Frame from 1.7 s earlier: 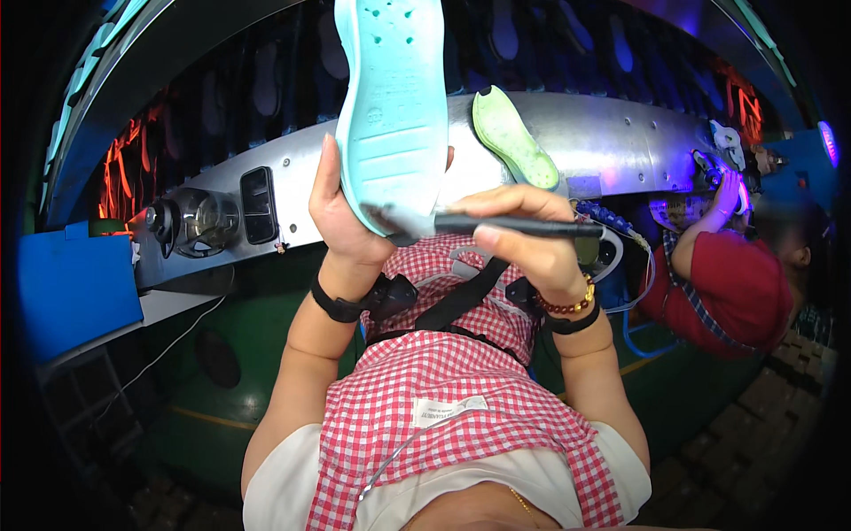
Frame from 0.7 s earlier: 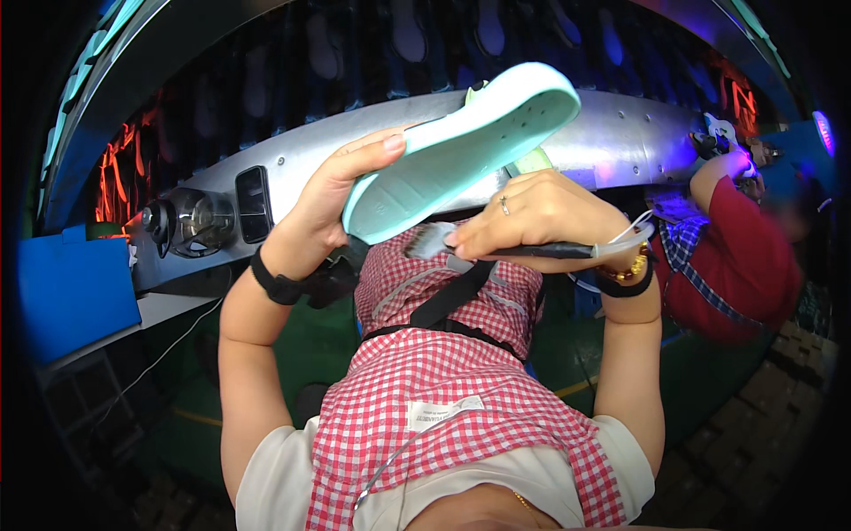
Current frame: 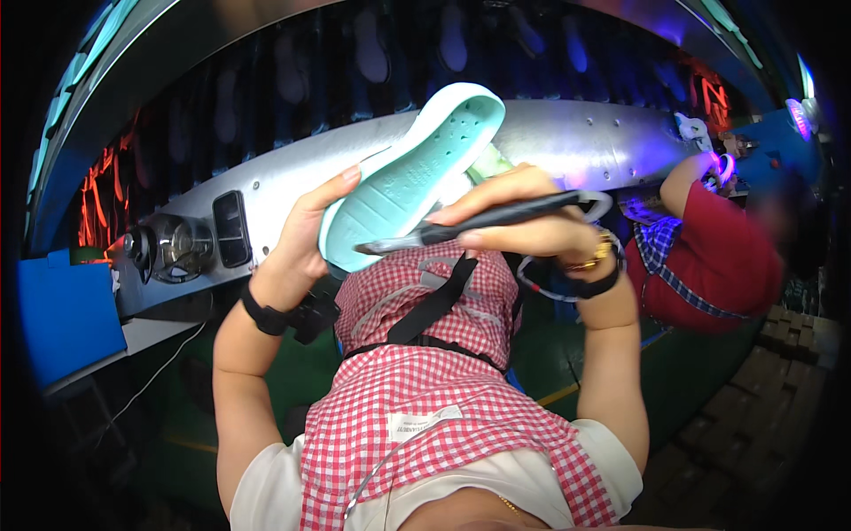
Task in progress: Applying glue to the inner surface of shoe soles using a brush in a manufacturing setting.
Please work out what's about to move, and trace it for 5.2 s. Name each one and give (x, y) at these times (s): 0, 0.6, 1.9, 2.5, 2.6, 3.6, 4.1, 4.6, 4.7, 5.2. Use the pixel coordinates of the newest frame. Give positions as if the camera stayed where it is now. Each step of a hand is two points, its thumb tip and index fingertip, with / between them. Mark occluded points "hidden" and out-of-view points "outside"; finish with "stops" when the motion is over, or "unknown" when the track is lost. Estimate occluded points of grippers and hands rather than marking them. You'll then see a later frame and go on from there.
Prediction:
black-handled glue brush: (465, 224) (528, 189) (539, 186) (515, 162) (471, 172) (437, 234) (453, 246) (446, 215) (441, 207) (471, 265)
turquoise shoe sole: (415, 177) (408, 106) hidden hidden hidden hidden hidden hidden hidden hidden
turquoise shoe sole: hidden hidden outside (368, 195) (385, 196) (376, 200) (324, 173) (336, 146) (381, 131) (431, 173)
left hand: (360, 170)/(395, 165) (317, 128)/(366, 105) unknown
right hand: (474, 243)/(449, 220) (543, 200)/(535, 175) (545, 193)/(542, 178) (527, 165)/(523, 150) (478, 177)/(473, 160) (428, 240)/(414, 220) (451, 265)/(435, 246) (456, 217)/(445, 199) (461, 209)/(449, 193) (467, 286)/(451, 275)

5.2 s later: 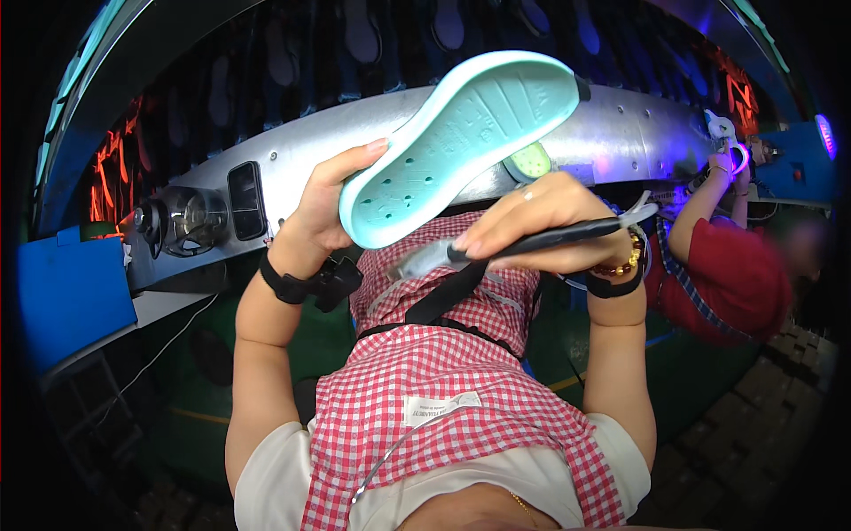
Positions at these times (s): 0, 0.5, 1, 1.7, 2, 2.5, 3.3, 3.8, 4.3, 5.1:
black-handled glue brush: (503, 247) (515, 225) (502, 213) (463, 211) (477, 230) (462, 212) (486, 252) (519, 258) (535, 212) (496, 125)
turquoise shoe sole: (459, 143) (423, 182) (368, 166) (374, 167) (346, 152) (391, 118) (420, 107) (453, 194) (435, 183) (428, 142)
left hand: (373, 137)/(426, 144) (350, 157)/(390, 164) (283, 131)/(363, 105) (284, 151)/(379, 106) (247, 149)/(333, 99) (311, 145)/(394, 109) (327, 117)/(399, 98) (406, 170)/(427, 175) (383, 163)/(406, 164) (397, 143)/(419, 136)
right hand: (496, 271)/(480, 257) (517, 242)/(497, 230) (509, 234)/(501, 204) (443, 229)/(428, 205) (478, 251)/(463, 234) (462, 217)/(451, 199) (482, 270)/(469, 254) (504, 259)/(485, 251) (528, 223)/(510, 208) (462, 123)/(467, 128)

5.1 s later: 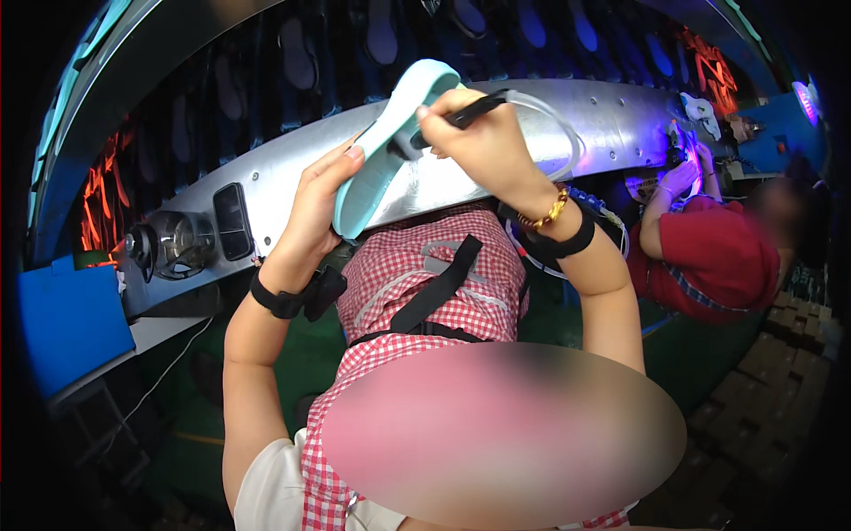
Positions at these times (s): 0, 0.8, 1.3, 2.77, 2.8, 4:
black-handled glue brush: (449, 122) (462, 112) (395, 160) (564, 134) (559, 134) (556, 181)
turquoise shoe sole: (388, 146) (376, 138) (368, 134) hidden hidden hidden
left hand: (361, 150)/(384, 143) (326, 144)/(373, 136) (337, 140)/(366, 132) unknown
right hand: (416, 124)/(423, 129) (453, 119)/(448, 102) (386, 180)/(389, 141) (604, 156)/(580, 132) (600, 155)/(575, 133) (559, 194)/(554, 169)

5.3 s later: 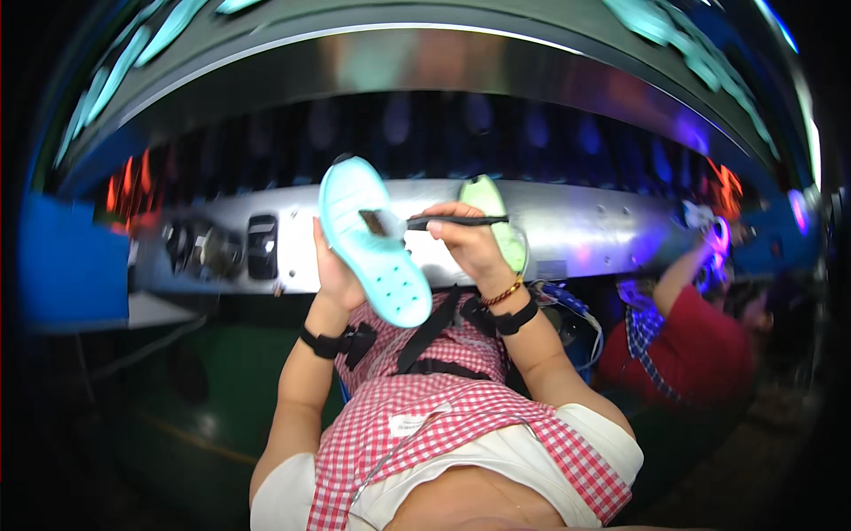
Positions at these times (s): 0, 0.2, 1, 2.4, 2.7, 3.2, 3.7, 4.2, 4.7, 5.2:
black-handled glue brush: (432, 222) (387, 215) (405, 280) (437, 285) (434, 306) (460, 326) (475, 295) (488, 327) (428, 307) (454, 315)
turquoise shoe sole: (372, 243) (360, 260) (352, 282) (319, 236) (374, 211) (430, 279) (407, 283) (378, 271) (361, 249) (347, 254)
left hand: (310, 221)/(373, 203) (300, 245)/(366, 226) (296, 271)/(353, 248) (244, 245)/(315, 186) (319, 245)/(373, 219) (391, 273)/(415, 265) (334, 276)/(375, 271) (293, 249)/(338, 243) (305, 239)/(361, 212) (277, 247)/(339, 204)
right hand: (432, 230)/(425, 212) (388, 220)/(380, 206) (395, 290)/(384, 278) (440, 298)/(427, 280) (432, 318)/(421, 301) (466, 341)/(449, 332) (483, 307)/(469, 294) (491, 341)/(483, 325) (425, 314)/(417, 302) (441, 331)/(429, 316)

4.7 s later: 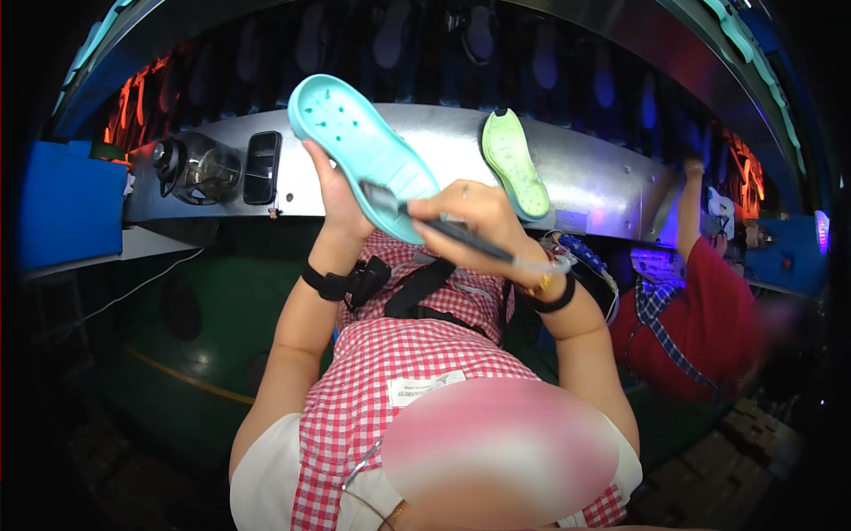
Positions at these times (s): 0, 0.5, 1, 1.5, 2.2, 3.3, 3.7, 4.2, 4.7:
black-handled glue brush: (436, 223) (468, 231) (458, 201) (486, 197) (517, 253) (523, 171) (594, 203) (573, 195) (558, 186)
turquoise shoe sole: (366, 157) (349, 158) (376, 118) (396, 112) (462, 184) (443, 167) (477, 93) outside outside
left hand: (303, 142)/(369, 117) (268, 146)/(345, 102) (289, 141)/(384, 93) (312, 127)/(379, 95) (415, 153)/(449, 165) (402, 172)/(438, 173) (387, 89)/(448, 86) unknown
right hand: (432, 231)/(424, 215) (450, 249)/(437, 229) (470, 202)/(456, 185) (482, 207)/(472, 184) (496, 266)/(479, 256) (518, 170)/(515, 151) (596, 216)/(596, 196) (581, 202)/(578, 187) (567, 194)/(561, 180)

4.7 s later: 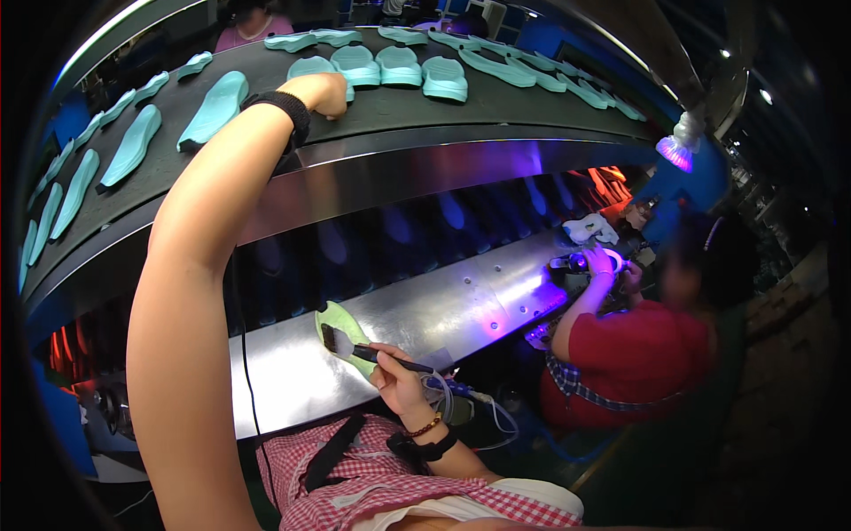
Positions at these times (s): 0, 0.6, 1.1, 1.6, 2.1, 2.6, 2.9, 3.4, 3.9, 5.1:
black-handled glue brush: (372, 354) (386, 352) (397, 347) (306, 354) (323, 424) (299, 402) (309, 420) (310, 407) (317, 443) (313, 392)
turquoise shoe sole: (314, 72) (365, 102) (265, 345) (281, 392) (253, 387) (263, 388) (232, 380) (225, 371) (281, 370) (270, 397)
left hand: (329, 111)/(326, 103) (361, 127)/(345, 114) (192, 390)/(262, 367) (231, 371)/(283, 356) (206, 369)/(252, 351) (208, 376)/(251, 350) (177, 387)/(211, 341) (172, 384)/(209, 338) (232, 373)/(266, 370) (209, 372)/(262, 349)
right hand: (383, 356)/(373, 348) (387, 360)/(383, 344) (399, 348)/(398, 339) (302, 357)/(297, 343) (317, 437)/(307, 428) (296, 414)/(286, 399) (315, 432)/(297, 419) (312, 412)/(303, 400) (319, 451)/(302, 439) (307, 399)/(301, 384)

